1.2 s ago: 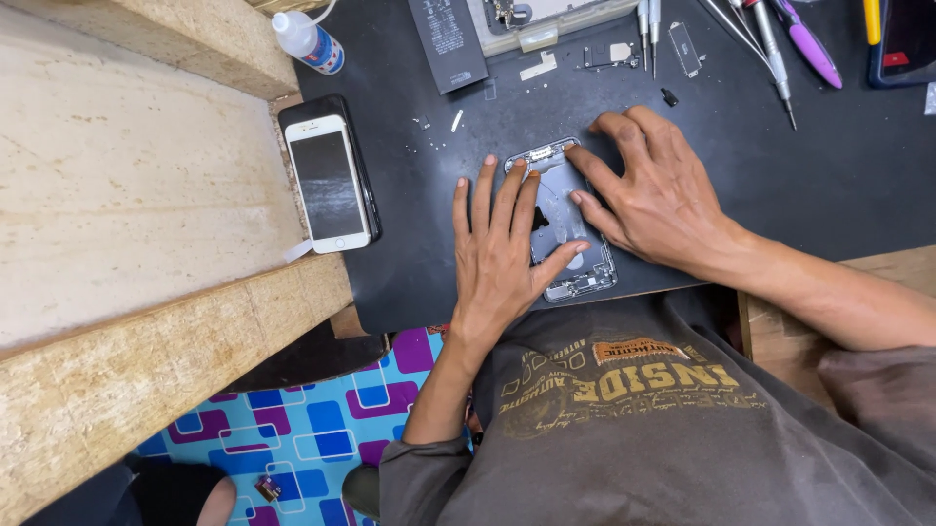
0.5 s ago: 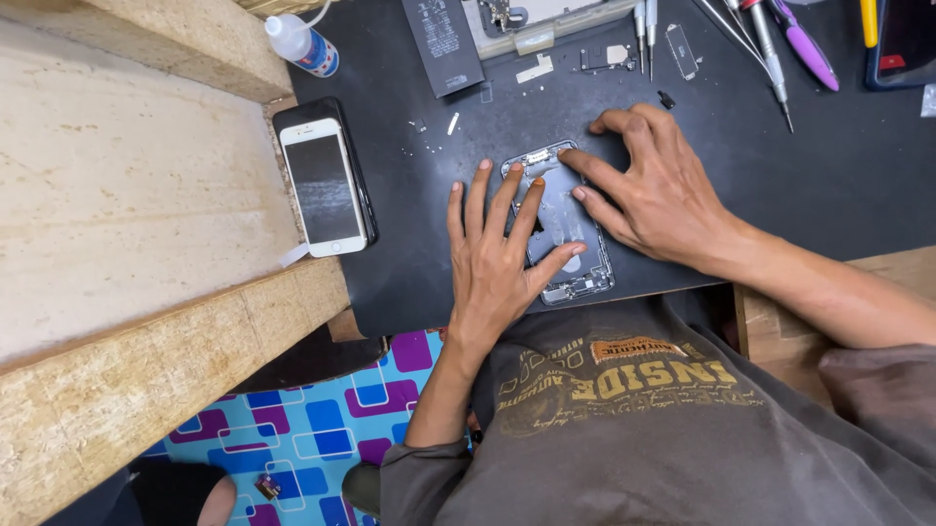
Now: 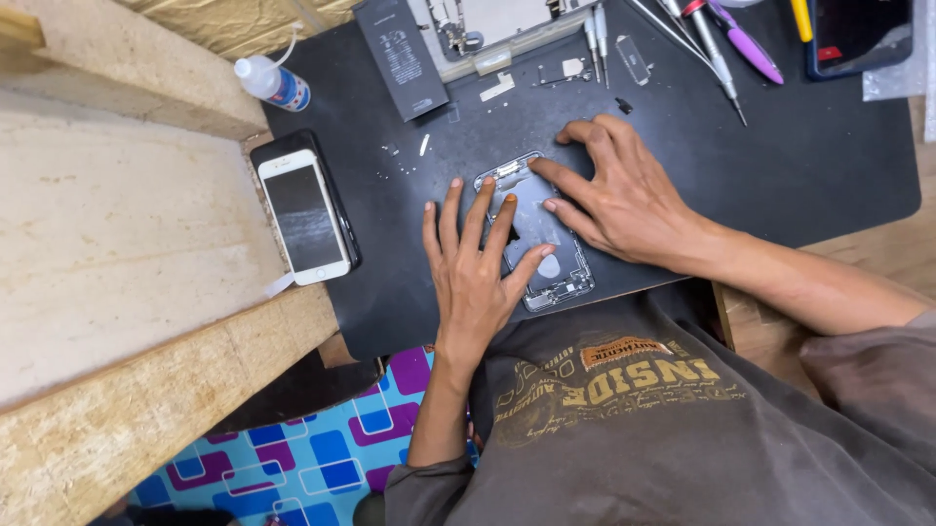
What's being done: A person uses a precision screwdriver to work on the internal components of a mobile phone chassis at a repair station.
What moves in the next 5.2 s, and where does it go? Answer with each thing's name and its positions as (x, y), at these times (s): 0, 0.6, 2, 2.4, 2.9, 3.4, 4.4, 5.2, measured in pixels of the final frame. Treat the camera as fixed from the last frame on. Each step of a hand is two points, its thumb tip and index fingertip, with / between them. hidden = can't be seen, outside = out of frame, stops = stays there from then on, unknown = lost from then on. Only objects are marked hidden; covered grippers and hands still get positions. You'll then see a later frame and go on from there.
left hand: (552, 246)/(515, 200) (554, 246)/(515, 197) (553, 250)/(512, 199) (552, 249)/(513, 200) (550, 248)/(514, 201) (531, 259)/(488, 212) (560, 245)/(524, 196) (564, 246)/(520, 190)
right hand: (546, 201)/(539, 159) (547, 215)/(538, 170) (546, 226)/(536, 174) (541, 221)/(535, 168) (542, 217)/(538, 165) (513, 239)/(509, 177) (551, 213)/(550, 162) (551, 208)/(544, 156)

